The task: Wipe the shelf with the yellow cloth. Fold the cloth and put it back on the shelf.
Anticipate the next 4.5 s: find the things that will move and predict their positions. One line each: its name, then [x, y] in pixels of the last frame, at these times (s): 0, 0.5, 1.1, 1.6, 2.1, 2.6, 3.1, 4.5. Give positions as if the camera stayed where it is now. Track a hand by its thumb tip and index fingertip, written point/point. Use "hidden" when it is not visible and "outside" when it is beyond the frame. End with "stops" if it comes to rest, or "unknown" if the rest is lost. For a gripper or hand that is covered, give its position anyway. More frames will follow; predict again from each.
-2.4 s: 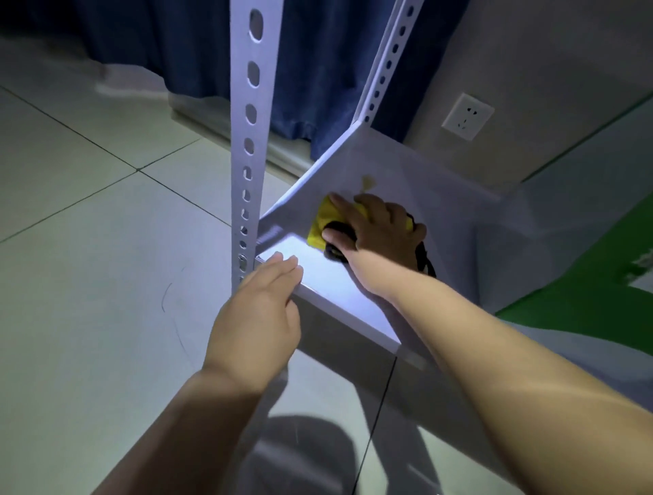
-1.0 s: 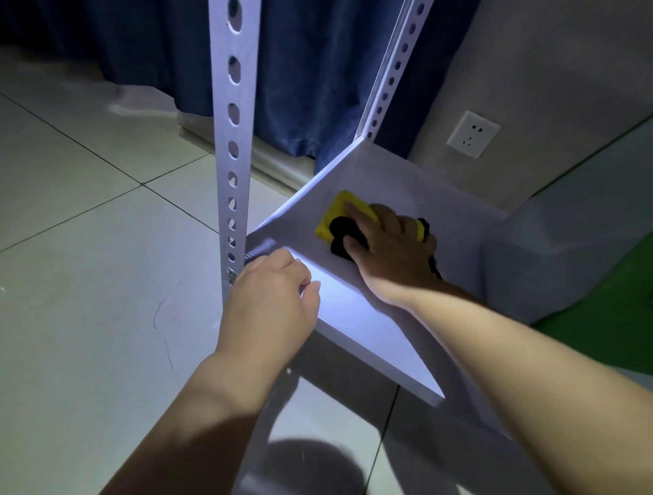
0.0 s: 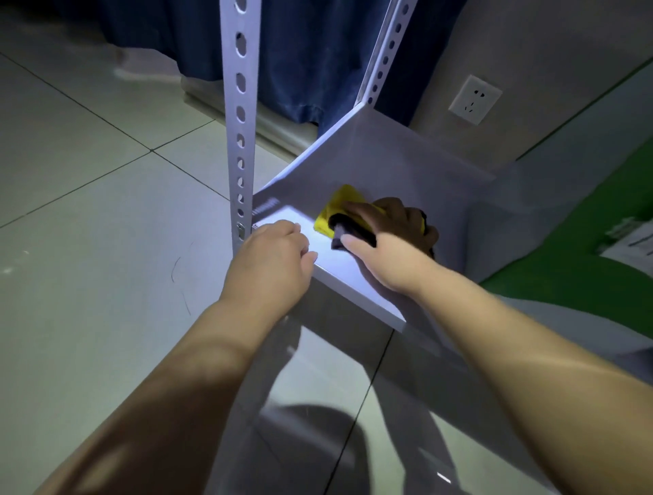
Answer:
yellow and black cloth: [352, 216] [394, 275] hidden hidden hidden hidden hidden hidden
left hand: [311, 243]/[303, 245] [364, 313]/[332, 376] unknown
right hand: [344, 230]/[344, 203] [392, 268]/[381, 239] unknown

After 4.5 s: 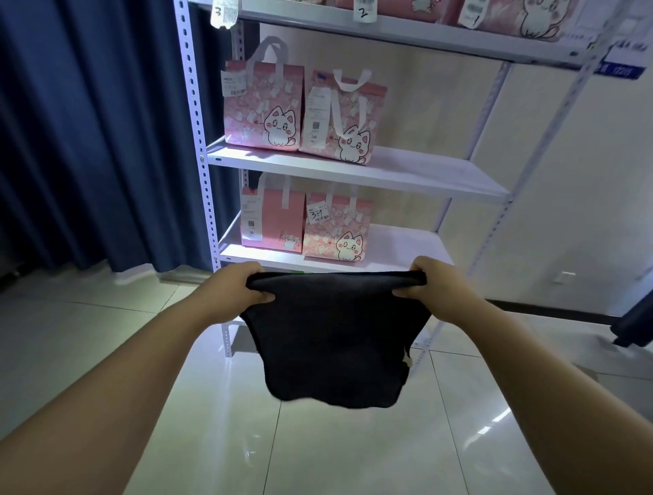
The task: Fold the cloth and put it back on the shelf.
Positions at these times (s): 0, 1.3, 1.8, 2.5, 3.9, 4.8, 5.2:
yellow and black cloth: [335, 335] [314, 398] [315, 439] [332, 368] [354, 296] [383, 249] [386, 271]
left hand: [273, 293]/[269, 286] [261, 381]/[254, 388] [251, 409]/[254, 411] [276, 312]/[276, 309] [280, 243]/[277, 245] [309, 195]/[306, 211] [319, 207]/[312, 219]
right hand: [394, 289]/[412, 284] [390, 385]/[390, 388] [389, 445]/[392, 432] [408, 374]/[399, 368] [428, 272]/[428, 259] [478, 212]/[480, 220] [470, 226]/[473, 241]

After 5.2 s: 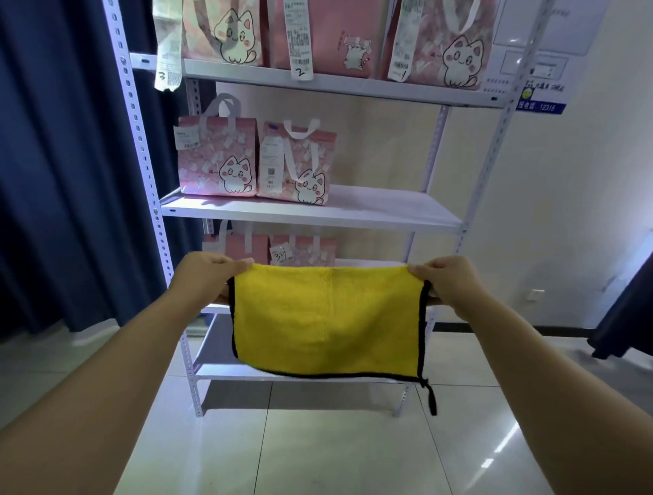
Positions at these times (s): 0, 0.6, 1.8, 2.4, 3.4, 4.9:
yellow and black cloth: [329, 320] [333, 351] [404, 293] [392, 216] [425, 207] [425, 207]
left hand: [253, 260]/[248, 272] [333, 293]/[343, 305] [366, 267]/[359, 266] [378, 181]/[377, 174] [411, 195]/[411, 194] [418, 210]/[417, 204]
right hand: [409, 266]/[414, 280] [336, 311]/[335, 309] [426, 250]/[423, 246] [431, 192]/[428, 193] [450, 200]/[449, 197] [424, 212]/[421, 205]

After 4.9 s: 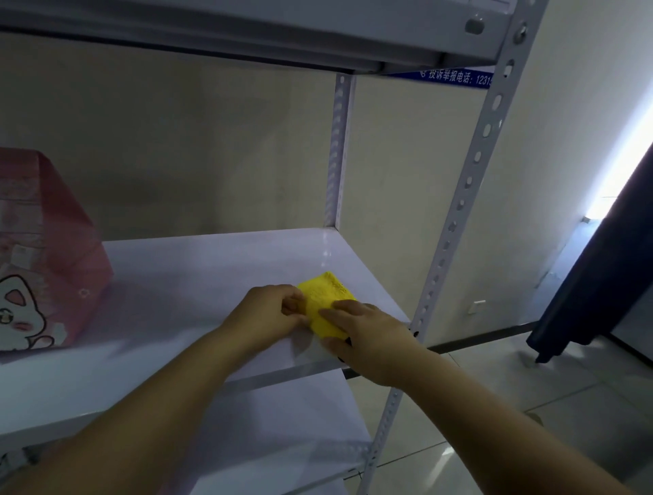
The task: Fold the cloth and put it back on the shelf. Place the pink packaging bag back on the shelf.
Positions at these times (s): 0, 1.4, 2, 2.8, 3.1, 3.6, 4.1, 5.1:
yellow and black cloth: [326, 301] [359, 304] stops
pink cat bag with receipt marked 1: outside outside outside outside outside [246, 173] [245, 252] [232, 250]
right hand: [322, 335]/[317, 305] outside/[242, 32] outside outside unknown

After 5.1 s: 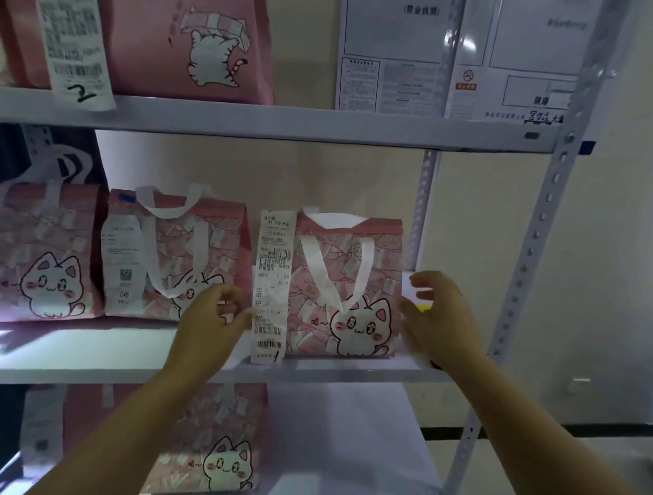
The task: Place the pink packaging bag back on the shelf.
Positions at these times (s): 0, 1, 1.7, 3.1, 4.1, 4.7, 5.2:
pink cat bag with receipt marked 3: outside outside [6, 17] outside [414, 53] [411, 39] [411, 39]
left hand: [256, 307]/[245, 295] outside outside unknown
right hand: [399, 295]/[409, 273] outside outside unknown

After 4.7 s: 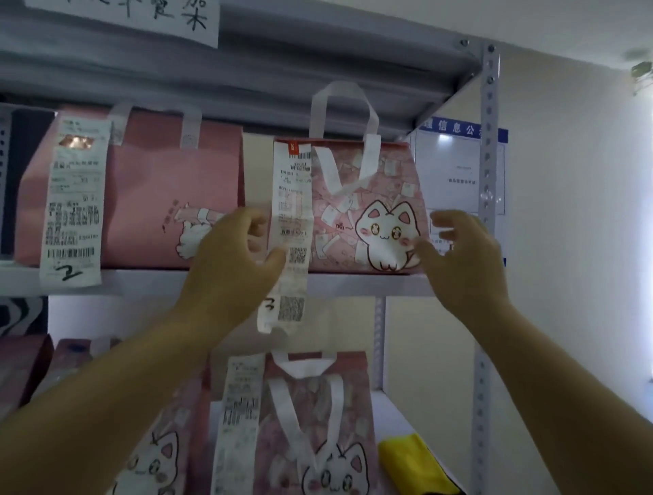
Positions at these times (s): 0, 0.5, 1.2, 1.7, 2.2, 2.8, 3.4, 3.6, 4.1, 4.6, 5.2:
pink cat bag with receipt marked 1: [301, 429] [301, 429] [303, 444] outside outside hidden outside outside outside outside outside
left hand: [289, 242]/[275, 222] [283, 419]/[276, 409] [232, 483]/[233, 473] outside outside unknown
right hand: [418, 235]/[431, 212] [374, 416]/[373, 410] [369, 484]/[370, 469] outside outside outside outside outside outside outside outside

